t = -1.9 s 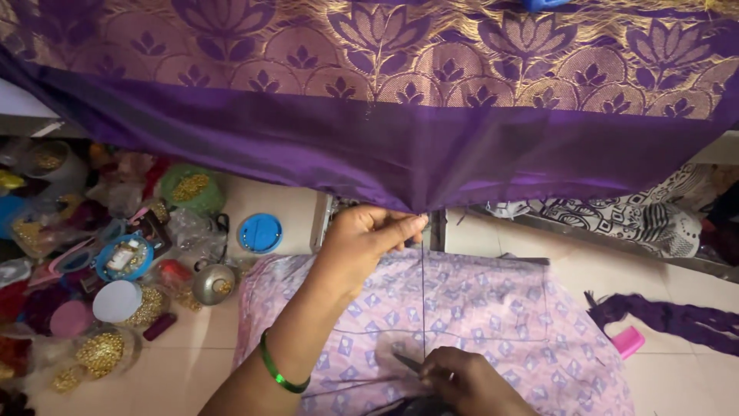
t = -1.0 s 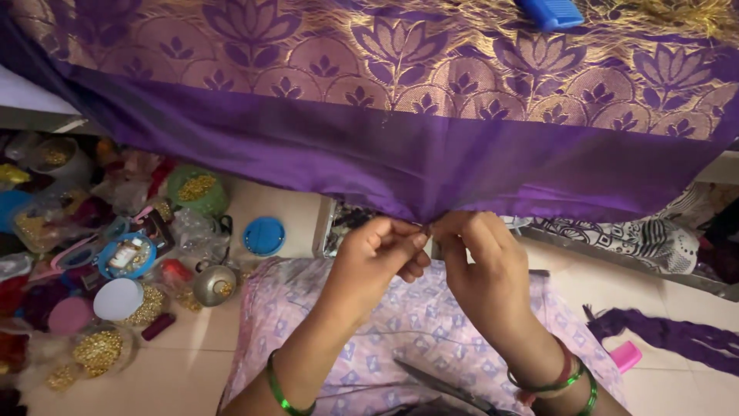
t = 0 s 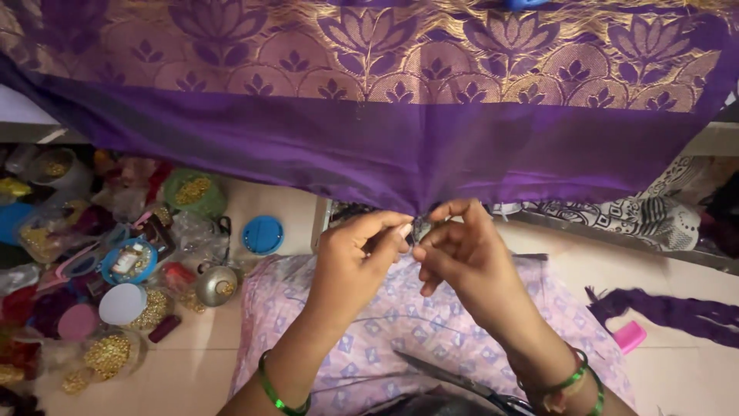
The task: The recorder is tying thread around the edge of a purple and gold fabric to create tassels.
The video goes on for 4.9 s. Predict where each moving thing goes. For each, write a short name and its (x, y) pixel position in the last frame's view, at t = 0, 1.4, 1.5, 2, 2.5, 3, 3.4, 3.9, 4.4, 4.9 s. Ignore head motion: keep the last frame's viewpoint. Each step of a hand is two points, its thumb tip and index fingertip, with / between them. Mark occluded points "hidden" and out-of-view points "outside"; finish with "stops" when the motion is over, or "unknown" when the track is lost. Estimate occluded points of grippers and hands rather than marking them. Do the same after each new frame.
purple thread with needle: (415, 233) (400, 212) (401, 213) (409, 236) (422, 224) (400, 230) (400, 224) (421, 237) (417, 240) (432, 251)
left hand: (400, 231)/(406, 218) (383, 207)/(384, 208) (386, 206)/(389, 207) (404, 238)/(408, 241) (408, 234)/(417, 216) (393, 233)/(392, 230) (395, 230)/(389, 226) (416, 250)/(412, 244) (395, 233)/(394, 235) (416, 264)/(418, 253)
right hand: (422, 253)/(433, 218) (629, 374)/(630, 369) (559, 390)/(563, 385) (428, 236)/(415, 226) (439, 230)/(439, 224) (411, 233)/(394, 184) (420, 233)/(407, 217) (432, 249)/(429, 242) (454, 232)/(443, 231) (444, 268)/(444, 265)

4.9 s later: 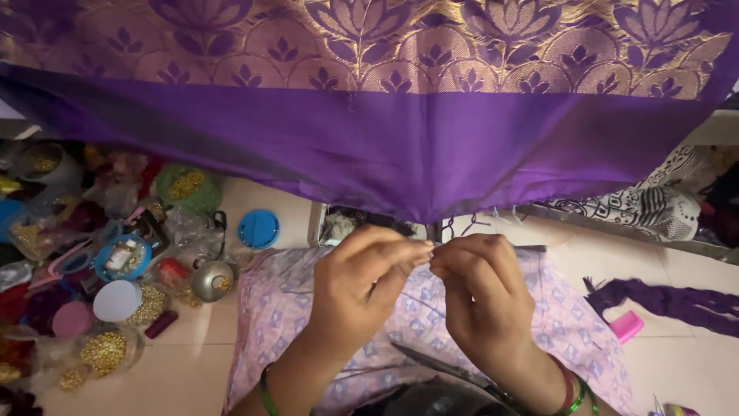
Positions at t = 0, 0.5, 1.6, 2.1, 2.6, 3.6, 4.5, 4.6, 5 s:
purple thread with needle: (433, 243) (413, 230) (411, 248) (412, 200) (413, 203) (454, 283) (463, 234) (442, 236) (395, 239)
left hand: (416, 256)/(418, 245) (411, 242)/(403, 236) (398, 232)/(399, 236) (406, 202)/(401, 205) (408, 207)/(405, 206) (454, 291)/(448, 285) (376, 178)/(372, 179) (382, 185)/(372, 192) (401, 200)/(401, 200)
right hand: (444, 260)/(445, 257) (426, 231)/(432, 220) (458, 229)/(451, 228) outside unknown

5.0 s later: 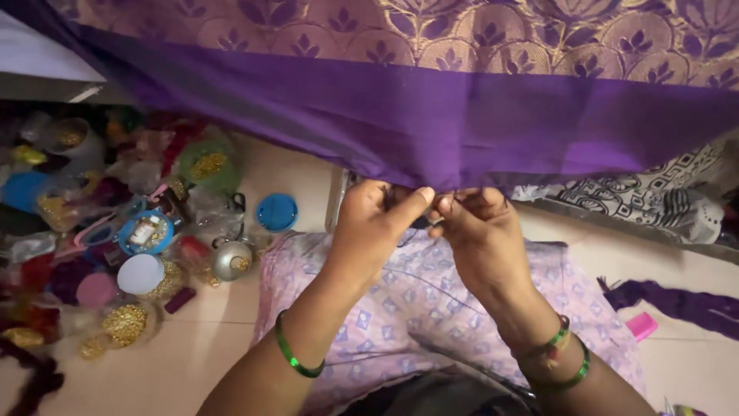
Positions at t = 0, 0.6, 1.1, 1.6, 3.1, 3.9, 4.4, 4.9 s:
purple thread with needle: (416, 231) (418, 245) (413, 241) (427, 212) (423, 232) (413, 206) (421, 208) (420, 216)
left hand: (425, 192)/(425, 191) (432, 199)/(432, 207) (430, 198)/(429, 208) (412, 189)/(418, 183) (412, 205)/(414, 210) (406, 210)/(412, 203) (408, 211)/(417, 201) (408, 208)/(418, 201)
right hand: (445, 203)/(444, 200) (454, 208)/(454, 200) (448, 211)/(453, 197) (446, 218)/(439, 214) (419, 303)/(406, 291) (437, 206)/(413, 187) (440, 209)/(437, 204) (432, 233)/(430, 224)

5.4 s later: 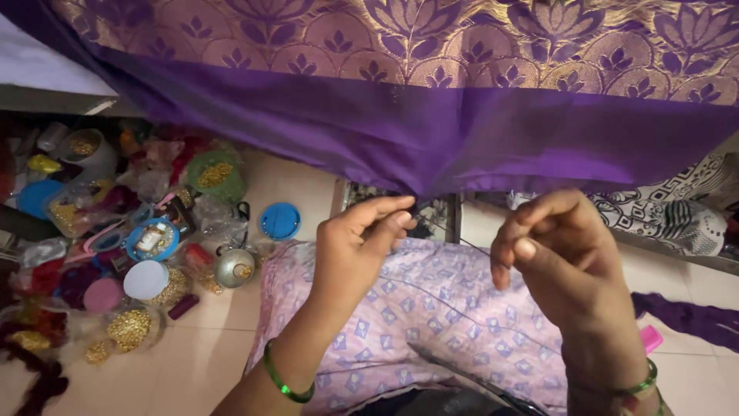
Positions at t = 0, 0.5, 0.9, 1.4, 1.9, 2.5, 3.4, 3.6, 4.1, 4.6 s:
purple thread with needle: (464, 240) (485, 260) (504, 273) (428, 295) (417, 234) (423, 221) (413, 215) (416, 218) (422, 236) (424, 226)
left hand: (402, 216)/(408, 198) (397, 214)/(403, 202) (394, 195)/(395, 194) (403, 216)/(406, 219) (404, 226)/(416, 228) (414, 224)/(418, 214) (417, 228)/(411, 225) (414, 226)/(408, 223) (424, 238)/(418, 235) (408, 221)/(402, 222)
right hand: (517, 243)/(521, 221) (566, 286)/(567, 256) (602, 313)/(612, 286) (465, 336)/(460, 311) (439, 225)/(431, 219) (440, 227)/(435, 217) (433, 224)/(419, 208) (443, 230)/(426, 210) (445, 235)/(439, 228) (463, 219)/(454, 219)

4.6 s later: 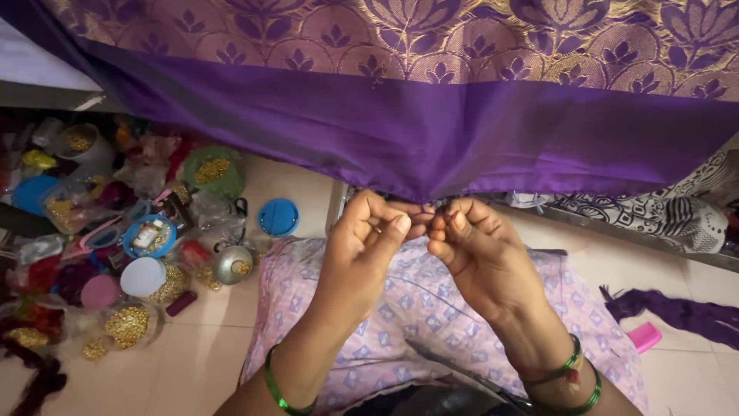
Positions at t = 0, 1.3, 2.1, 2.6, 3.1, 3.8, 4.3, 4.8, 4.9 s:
purple and gold fabric: (416, 90) (414, 91) (409, 91) (420, 92) (403, 79) (419, 96) stops
black-handled scissors: (480, 378) (480, 378) (480, 378) (517, 375) (533, 374) (508, 349) (500, 405) stops
purple thread with needle: (420, 222) (409, 217) (401, 244) (419, 195) (405, 192) (398, 213) (472, 303) (538, 319) (548, 317)
left hand: (404, 218)/(398, 219) (405, 223)/(400, 218) (396, 218)/(394, 219) (409, 200)/(408, 201) (399, 202)/(401, 203) (391, 208)/(391, 209) (471, 285)/(470, 284) (330, 257)/(325, 250) (332, 256)/(331, 252)
right hand: (459, 215)/(450, 215) (426, 224)/(417, 205) (448, 219)/(440, 219) unknown

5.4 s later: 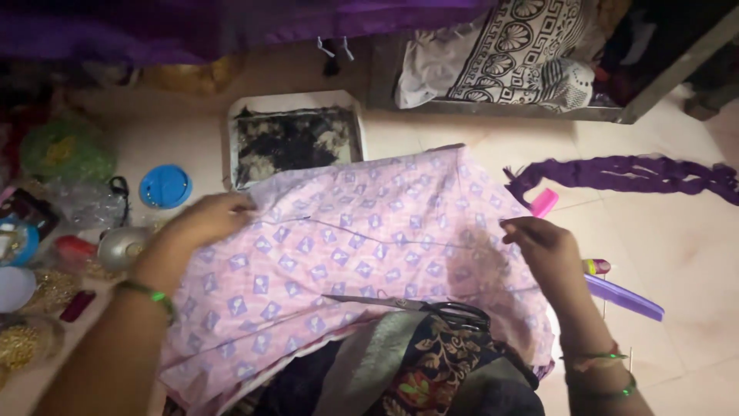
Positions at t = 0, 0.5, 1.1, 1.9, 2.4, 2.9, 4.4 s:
purple and gold fabric: (254, 21) (254, 21) (254, 21) (254, 21) (254, 21) outside outside
purple thread with needle: (502, 225) (499, 224) (427, 227) (427, 227) (427, 227) hidden hidden
purple thread with needle: (369, 238) (369, 238) (357, 229) (289, 184) (224, 159) (216, 145) (125, 120)
left hand: (253, 221)/(256, 219) (242, 224)/(245, 227) (338, 204)/(340, 196) (322, 189)/(319, 183) (226, 114)/(219, 112) (233, 117)/(228, 120) (226, 119)/(223, 112)
right hand: (512, 230)/(507, 222) (507, 233)/(503, 223) (461, 243)/(459, 235) (335, 204)/(326, 164) (329, 185)/(323, 182) (277, 114)/(290, 122) (260, 157)/(250, 155)

